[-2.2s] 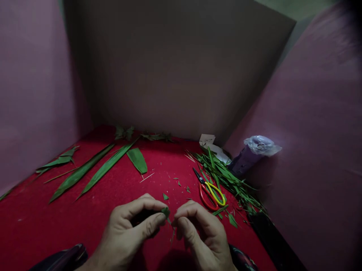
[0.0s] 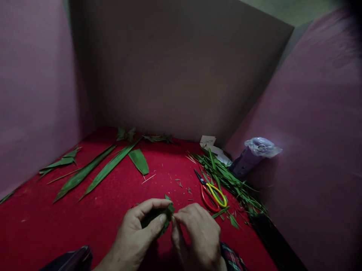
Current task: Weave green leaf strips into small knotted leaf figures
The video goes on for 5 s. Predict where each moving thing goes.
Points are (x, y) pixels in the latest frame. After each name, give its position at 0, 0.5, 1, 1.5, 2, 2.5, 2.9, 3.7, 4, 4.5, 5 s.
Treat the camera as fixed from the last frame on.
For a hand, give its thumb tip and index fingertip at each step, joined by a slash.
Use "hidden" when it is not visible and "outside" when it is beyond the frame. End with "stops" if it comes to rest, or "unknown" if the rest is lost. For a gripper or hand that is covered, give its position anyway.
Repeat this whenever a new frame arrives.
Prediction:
woven green leaf figure: (168, 215) (169, 214) (170, 211) (169, 215) (173, 233) (174, 248) (173, 256) (174, 221) (173, 219) (174, 223) (173, 229)
left hand: (169, 213)/(170, 205) (169, 215)/(170, 205) (170, 212)/(169, 208) (169, 211)/(169, 211) (163, 230)/(175, 240) (149, 255)/(176, 258) (156, 249)/(177, 251) (178, 221)/(171, 219) (177, 221)/(169, 220) (177, 224)/(172, 223) (174, 226)/(172, 224)
right hand: (177, 219)/(174, 222) (179, 220)/(176, 226) (179, 218)/(177, 226) (178, 221)/(175, 228) (182, 234)/(178, 238) (180, 240)/(177, 242) (181, 243)/(175, 250) (185, 221)/(185, 234) (183, 216)/(181, 227) (178, 222)/(181, 231) (176, 226)/(180, 234)

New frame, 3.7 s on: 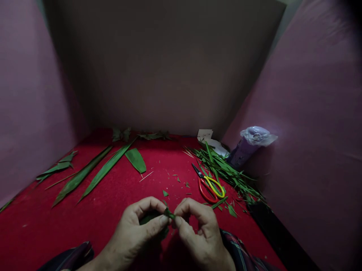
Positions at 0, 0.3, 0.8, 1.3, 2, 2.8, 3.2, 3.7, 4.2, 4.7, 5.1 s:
woven green leaf figure: (168, 216) (167, 214) (168, 218) (167, 224) (166, 215) (165, 215) (166, 215) (167, 216) (165, 213) stops
left hand: (171, 216)/(165, 215) (170, 216)/(164, 215) (170, 219)/(166, 218) (168, 221)/(166, 219) (168, 217)/(165, 216) (168, 217)/(165, 216) (169, 212)/(164, 220) (169, 218)/(163, 218) (169, 218)/(168, 209) (168, 215)/(168, 211) (166, 214)/(169, 207)
right hand: (179, 215)/(179, 227) (177, 211)/(175, 221) (172, 217)/(175, 225) (169, 221)/(174, 228) (172, 216)/(173, 226) (171, 219)/(175, 232) (170, 220)/(175, 232) (176, 217)/(178, 229) (173, 218)/(177, 229) (171, 215)/(171, 223) (173, 219)/(173, 228)

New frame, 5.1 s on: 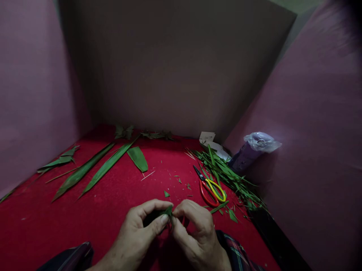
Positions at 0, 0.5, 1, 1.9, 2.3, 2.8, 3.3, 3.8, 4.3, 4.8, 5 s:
woven green leaf figure: (167, 212) (169, 211) (167, 213) (151, 212) (151, 210) (155, 212) (156, 212) (161, 211) (172, 244) (180, 262) (181, 267)
left hand: (170, 215)/(172, 208) (172, 214)/(168, 215) (172, 219)/(169, 212) (159, 196)/(155, 195) (156, 193)/(152, 194) (161, 198)/(157, 198) (161, 199)/(158, 200) (165, 213)/(162, 206) (171, 245)/(176, 254) outside (183, 266)/(201, 270)
right hand: (176, 220)/(176, 229) (174, 220)/(175, 231) (175, 219)/(175, 230) (174, 209)/(174, 221) (154, 230)/(158, 241) (155, 228)/(164, 239) (157, 227)/(164, 237) (160, 221)/(163, 233) (173, 220)/(167, 221) (173, 220)/(170, 215) (174, 220)/(170, 217)

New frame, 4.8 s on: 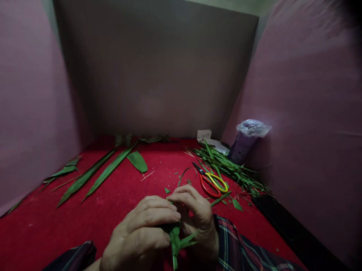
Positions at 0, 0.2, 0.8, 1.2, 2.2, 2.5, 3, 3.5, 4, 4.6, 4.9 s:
woven green leaf figure: (175, 238) (176, 241) (165, 208) (156, 204) (163, 204) (165, 204) (164, 204) (163, 205) (165, 210) stops
left hand: (175, 237)/(181, 248) (174, 235)/(187, 229) (165, 210)/(166, 204) (164, 194)/(162, 190) (170, 205)/(168, 206) (170, 205)/(169, 207) (170, 208)/(164, 204) (168, 209)/(166, 205) (171, 204)/(170, 203) (170, 204)/(166, 203) (168, 203)/(167, 204)
right hand: (171, 207)/(167, 202) (171, 207)/(166, 203) (166, 211)/(163, 220) (179, 191)/(172, 198) (171, 201)/(168, 206) (171, 203)/(170, 208) (172, 205)/(172, 213) stops

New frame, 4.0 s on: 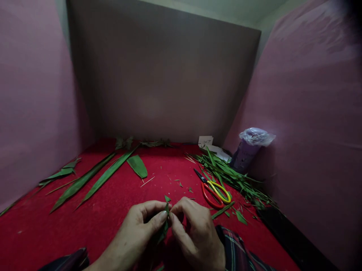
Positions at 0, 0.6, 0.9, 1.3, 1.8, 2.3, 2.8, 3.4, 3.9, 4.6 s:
woven green leaf figure: (166, 221) (166, 221) (166, 221) (166, 220) (161, 217) (160, 225) (160, 227) (161, 226) (161, 221) (161, 220)
left hand: (173, 215)/(171, 213) (172, 215)/(167, 213) (170, 213)/(168, 214) (172, 210)/(168, 213) (167, 208)/(163, 210) (168, 210)/(163, 212) (169, 210)/(165, 212) (171, 211)/(165, 213) (169, 208)/(165, 211) (168, 209)/(163, 211)
right hand: (173, 214)/(174, 224) (174, 215)/(174, 225) (175, 216)/(174, 225) (175, 211)/(173, 221) (176, 213)/(172, 212) (172, 212)/(169, 218) (172, 211)/(169, 218) (172, 212)/(169, 217) stops

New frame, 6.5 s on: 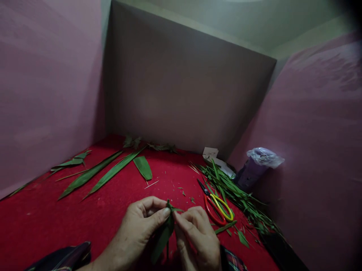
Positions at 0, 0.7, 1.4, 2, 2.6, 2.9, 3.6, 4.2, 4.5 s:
left hand: (174, 208)/(169, 210) (172, 208)/(167, 212) (174, 212)/(167, 213) (174, 207)/(165, 217) (176, 211)/(167, 222) (176, 209)/(168, 221) (177, 209)/(167, 222) (175, 211)/(165, 213) (176, 211)/(169, 209)
right hand: (181, 226)/(172, 213) (176, 227)/(170, 211) (180, 227)/(172, 214) (181, 228)/(172, 214) (186, 224)/(176, 209) (186, 223)/(177, 208) (182, 219)/(176, 210) (182, 228)/(175, 209) (186, 225)/(174, 208)

